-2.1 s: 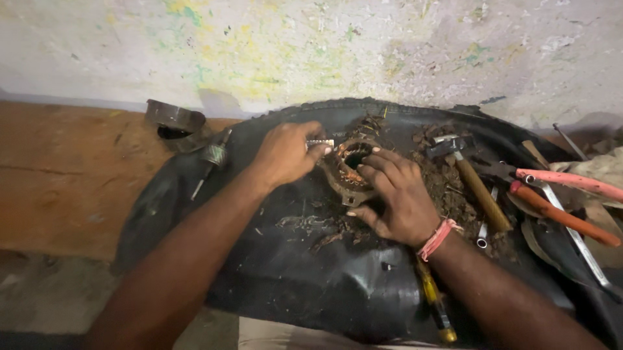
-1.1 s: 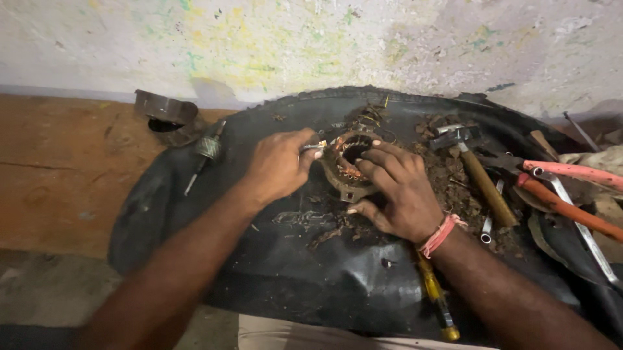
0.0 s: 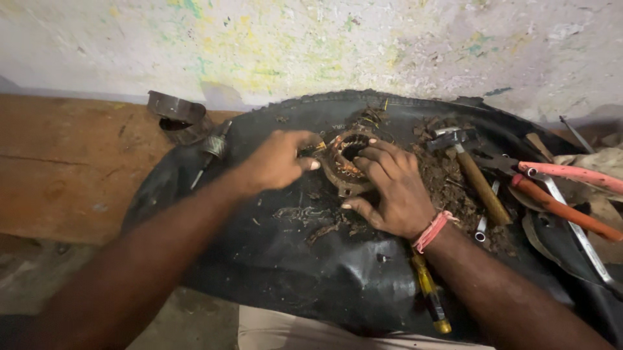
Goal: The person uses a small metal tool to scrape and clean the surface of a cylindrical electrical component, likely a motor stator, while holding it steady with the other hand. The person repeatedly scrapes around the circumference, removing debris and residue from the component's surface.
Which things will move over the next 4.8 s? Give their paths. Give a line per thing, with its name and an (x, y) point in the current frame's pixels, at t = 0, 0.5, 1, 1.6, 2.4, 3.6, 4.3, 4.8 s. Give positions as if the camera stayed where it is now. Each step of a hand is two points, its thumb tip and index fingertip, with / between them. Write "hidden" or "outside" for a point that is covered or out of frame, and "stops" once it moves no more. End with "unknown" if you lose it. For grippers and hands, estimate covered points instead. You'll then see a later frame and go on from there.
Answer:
small metal scraper blade: (313, 148) (316, 142) (316, 143) (315, 145) (318, 153) (329, 130) (324, 147) (313, 152)
left hand: (319, 162)/(322, 136) (313, 147)/(321, 133) (319, 148)/(320, 131) (317, 154)/(320, 145) (314, 156)/(320, 150) (323, 132)/(326, 125) (315, 154)/(321, 143) (314, 158)/(315, 136)

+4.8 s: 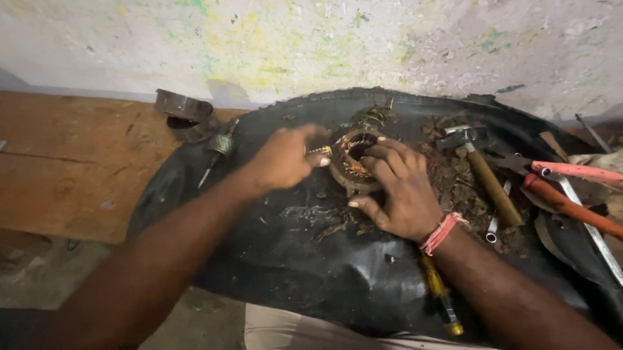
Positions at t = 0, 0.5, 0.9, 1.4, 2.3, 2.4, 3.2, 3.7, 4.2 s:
small metal scraper blade: (319, 151) (321, 151) (320, 153) (318, 152) (320, 153) (321, 154) (323, 157) (324, 161) (325, 162)
left hand: (321, 157)/(322, 135) (324, 159)/(316, 162) (318, 154)/(316, 157) (311, 161)/(314, 153) (323, 160)/(317, 154) (322, 160)/(319, 154) (328, 164)/(322, 166) (330, 166)/(326, 165) (332, 168)/(327, 165)

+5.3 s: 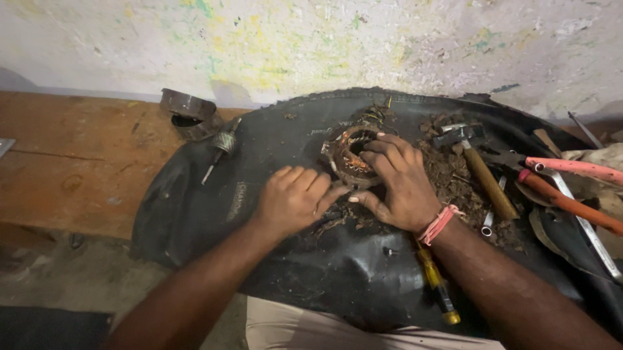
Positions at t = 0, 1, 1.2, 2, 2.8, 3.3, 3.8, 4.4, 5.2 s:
small metal scraper blade: hidden (324, 173) (321, 162) (331, 143) (330, 149) (330, 150) (329, 150) (331, 151) (331, 159)
left hand: (342, 192)/(318, 192) (330, 188)/(311, 176) (313, 171)/(311, 160) (333, 148)/(328, 135) (328, 155)/(330, 141) (328, 155)/(325, 147) (329, 157)/(326, 147) (330, 157)/(323, 151) (333, 167)/(324, 160)

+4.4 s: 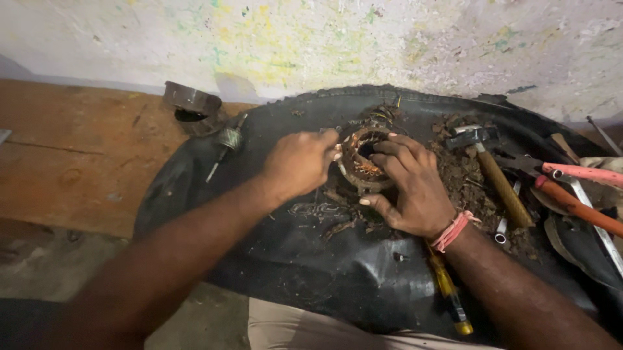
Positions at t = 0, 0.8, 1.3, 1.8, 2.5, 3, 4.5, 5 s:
small metal scraper blade: (337, 148) (337, 156) (333, 187) (326, 141) (340, 144) (336, 172) (336, 176) (338, 136)
left hand: (336, 154)/(329, 147) (339, 165)/(330, 157) (310, 192)/(325, 181) (320, 141)/(315, 139) (338, 152)/(335, 144) (333, 168)/(327, 160) (332, 177)/(332, 166) (340, 141)/(334, 131)

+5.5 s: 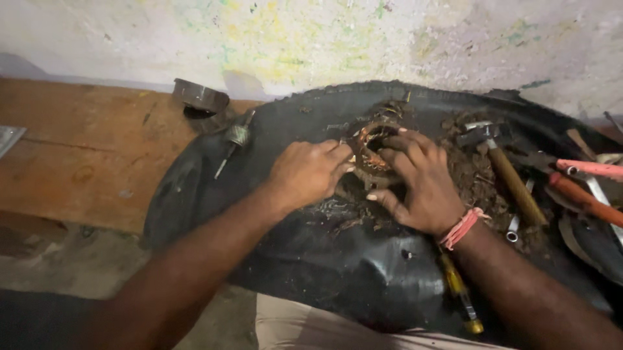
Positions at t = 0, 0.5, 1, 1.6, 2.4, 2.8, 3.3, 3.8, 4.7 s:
small metal scraper blade: (350, 159) (353, 130) (351, 133) (350, 140) (340, 139) (344, 130) (351, 141) (350, 144) (350, 134)
left hand: (347, 170)/(344, 157) (349, 133)/(348, 123) (348, 138)/(348, 128) (347, 146)/(345, 138) (339, 138)/(337, 125) (345, 132)/(341, 122) (348, 146)/(344, 140) (346, 150)/(341, 144) (347, 142)/(341, 136)

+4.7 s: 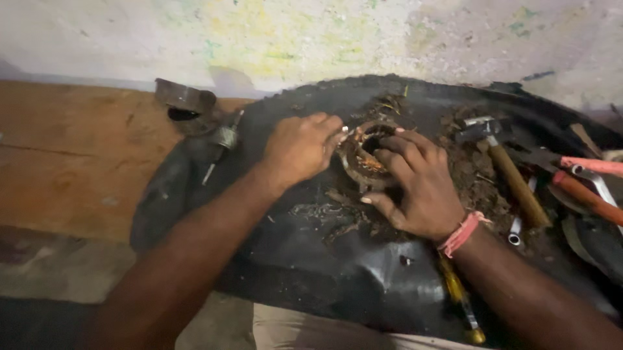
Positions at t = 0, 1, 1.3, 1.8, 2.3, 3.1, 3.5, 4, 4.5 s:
small metal scraper blade: (344, 129) (320, 144) (346, 128) (341, 133) (341, 151) (341, 132) (340, 156) (342, 128) (336, 136)
left hand: (340, 137)/(334, 131) (321, 149)/(318, 142) (342, 131)/(336, 125) (339, 140)/(331, 135) (339, 155)/(333, 148) (338, 140)/(331, 137) (336, 155)/(327, 150) (340, 134)/(334, 131) (333, 143)/(325, 140)

